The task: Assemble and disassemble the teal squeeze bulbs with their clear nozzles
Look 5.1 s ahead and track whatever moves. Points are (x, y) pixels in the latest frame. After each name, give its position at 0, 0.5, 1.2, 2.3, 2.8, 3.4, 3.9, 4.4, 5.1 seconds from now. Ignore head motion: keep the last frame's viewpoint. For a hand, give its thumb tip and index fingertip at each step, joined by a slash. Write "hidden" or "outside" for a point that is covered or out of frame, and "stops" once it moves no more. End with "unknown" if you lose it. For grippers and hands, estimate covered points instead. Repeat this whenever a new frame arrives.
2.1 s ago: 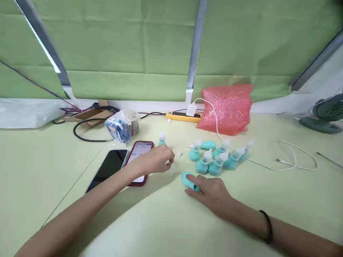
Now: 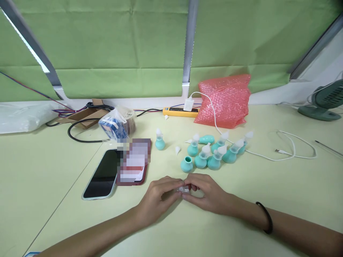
left hand: (181, 193)/(190, 185) (180, 192)/(188, 186) (180, 197)/(188, 179) (176, 197)/(187, 175) (175, 200)/(186, 174) (178, 202)/(188, 178) (180, 198)/(187, 175) (178, 198)/(184, 171) (179, 193)/(182, 184)
right hand: (184, 196)/(186, 191) (184, 195)/(184, 190) (184, 198)/(186, 188) (185, 195)/(184, 183) (185, 193)/(185, 185) (186, 190)/(190, 193) (185, 193)/(188, 191) (185, 201)/(182, 189) (186, 194)/(182, 190)

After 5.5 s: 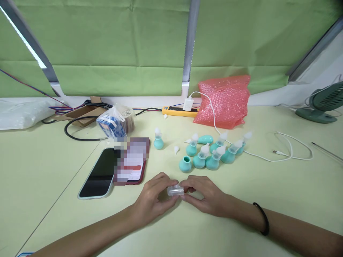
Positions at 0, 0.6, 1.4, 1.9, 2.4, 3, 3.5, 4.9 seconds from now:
teal squeeze bulb: (185, 164) (185, 164) (185, 177) (182, 180) (192, 183) (190, 186) (189, 186) (192, 190)
clear nozzle tube: (176, 191) (173, 187) (175, 185) (170, 180) (173, 180) (169, 169) hidden (175, 187)
left hand: (178, 195)/(182, 185) (174, 191)/(177, 182) (175, 191)/(177, 180) (169, 186)/(170, 174) (171, 186)/(175, 184) (168, 180)/(165, 183) (169, 178)/(175, 163) (175, 182)/(177, 187)
right hand: (184, 197)/(181, 191) (186, 197)/(186, 174) (189, 185)/(188, 179) (185, 190)/(177, 176) (190, 189)/(184, 174) (190, 192)/(183, 182) (190, 193)/(183, 183) (187, 193)/(183, 186)

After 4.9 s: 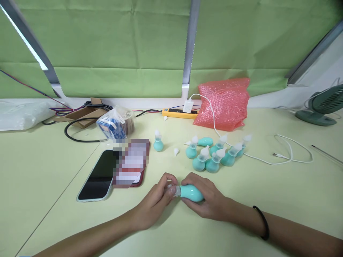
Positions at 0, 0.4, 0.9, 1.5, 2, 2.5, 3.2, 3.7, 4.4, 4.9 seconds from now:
teal squeeze bulb: (192, 193) (194, 193) (193, 199) (192, 202) (192, 203) (198, 194) (202, 187) (203, 189) (203, 193) (203, 192)
clear nozzle tube: (175, 191) (175, 192) (175, 199) (177, 205) (173, 206) (180, 190) (186, 178) (186, 179) (186, 184) (186, 182)
white nozzle tip: (176, 151) (176, 151) (176, 151) (176, 151) (176, 151) (177, 157) (172, 172) (176, 172) (178, 178) (178, 177)
left hand: (174, 186)/(176, 191) (180, 196)/(175, 195) (181, 203)/(175, 201) (178, 212)/(177, 212) (174, 171)/(182, 161) (179, 163)/(177, 167) (172, 183)/(177, 173) (178, 185)/(177, 173) (182, 188)/(184, 182) (183, 189)/(184, 180)
right hand: (187, 197)/(183, 190) (190, 194)/(185, 191) (190, 198)/(185, 198) (187, 213)/(183, 208) (184, 214)/(180, 206) (188, 200)/(185, 190) (189, 188)/(190, 183) (189, 189)/(191, 185) (189, 194)/(192, 188) (190, 192)/(193, 188)

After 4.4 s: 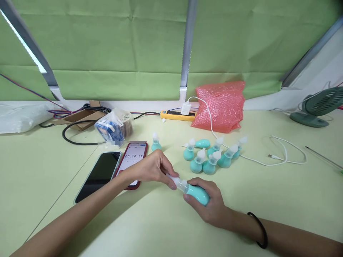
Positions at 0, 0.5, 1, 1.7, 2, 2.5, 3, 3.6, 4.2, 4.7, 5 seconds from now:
teal squeeze bulb: (198, 194) (199, 193) (189, 185) (171, 144) stops
clear nozzle tube: (183, 186) (183, 184) (182, 173) (172, 136) hidden hidden hidden (171, 137) stops
white nozzle tip: (174, 180) (175, 179) (177, 165) (173, 130) stops
teal bulb with clear nozzle: (202, 143) (202, 143) (202, 143) (202, 143) (202, 143) (203, 144) (196, 141) (189, 138) stops
teal bulb with clear nozzle: (189, 153) (189, 153) (189, 153) (189, 153) (189, 153) (189, 153) (189, 153) (189, 153) (184, 167) (178, 185) (184, 224)
teal bulb with clear nozzle: (196, 165) (196, 165) (196, 165) (196, 165) (196, 165) (196, 165) (196, 165) (196, 165) (196, 166) (192, 178) (198, 201)
white nozzle tip: (202, 153) (202, 153) (202, 153) (202, 153) (202, 153) (202, 153) (202, 153) (202, 153) (190, 154) (178, 155) (181, 179)
left hand: (178, 190)/(180, 184) (179, 191)/(180, 182) (179, 173)/(181, 166) (173, 136)/(176, 130) (200, 133)/(202, 133) (204, 144)/(199, 143) unknown
right hand: (186, 196)/(188, 189) (186, 194)/(189, 190) (181, 196)/(182, 183) (181, 195)/(180, 183) (181, 197)/(179, 186) (181, 199)/(178, 190) (182, 199)/(179, 191) (182, 200)/(179, 192) (184, 200)/(181, 193) (199, 207)/(212, 193) (189, 209)/(193, 200)

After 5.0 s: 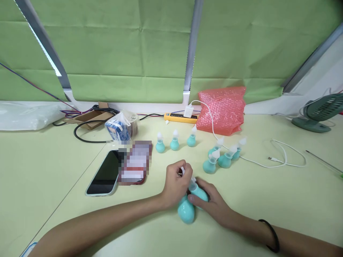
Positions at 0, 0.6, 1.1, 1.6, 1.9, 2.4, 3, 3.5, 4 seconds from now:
teal bulb with clear nozzle: (186, 210) (184, 214) (193, 194) (198, 198) (200, 201) (192, 196) (192, 188) stops
teal bulb with clear nozzle: (198, 192) (206, 201) (210, 191) (204, 191) (216, 198) (209, 207) (205, 205) stops
white nozzle tip: hidden hidden hidden (177, 188) (177, 182) (171, 169) (166, 157) (166, 162) (165, 162)
white nozzle tip: (183, 171) (184, 180) (181, 174) (185, 178) (184, 173) (176, 160) stops
left hand: (188, 163)/(182, 175) (186, 164)/(180, 180) (189, 162)/(181, 182) (192, 163)/(183, 187) (189, 161)/(183, 180) (179, 163)/(176, 160) (166, 159)/(169, 161) (165, 160)/(167, 159) (159, 161)/(165, 163)
right hand: (190, 197)/(194, 191) (203, 195)/(190, 205) (208, 188)/(201, 200) (206, 197)/(207, 199) (227, 201)/(215, 209) (212, 223)/(208, 211) (203, 213)/(203, 205) stops

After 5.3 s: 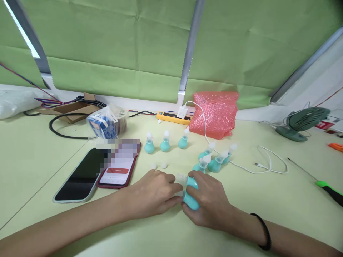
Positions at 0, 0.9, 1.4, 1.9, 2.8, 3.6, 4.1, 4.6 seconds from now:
teal bulb with clear nozzle: (190, 183) (185, 182) (184, 183) (184, 183) (182, 186) (182, 191) (183, 194) (182, 189)
teal bulb with clear nozzle: (189, 201) (185, 199) (184, 201) (184, 201) (183, 202) (182, 205) stops
left hand: (181, 195)/(175, 194) (173, 191)/(169, 196) (165, 192)/(165, 201) (167, 192)/(167, 197) (156, 172)/(157, 179) (167, 184)/(163, 193) (167, 188)/(168, 193) (167, 182)/(166, 187)
right hand: (186, 199)/(188, 195) (180, 199)/(181, 194) (180, 199)/(181, 195) (180, 200)/(183, 198) (179, 203)/(185, 202) (179, 205)/(184, 203) (180, 206)/(188, 207) (180, 206)/(185, 203)

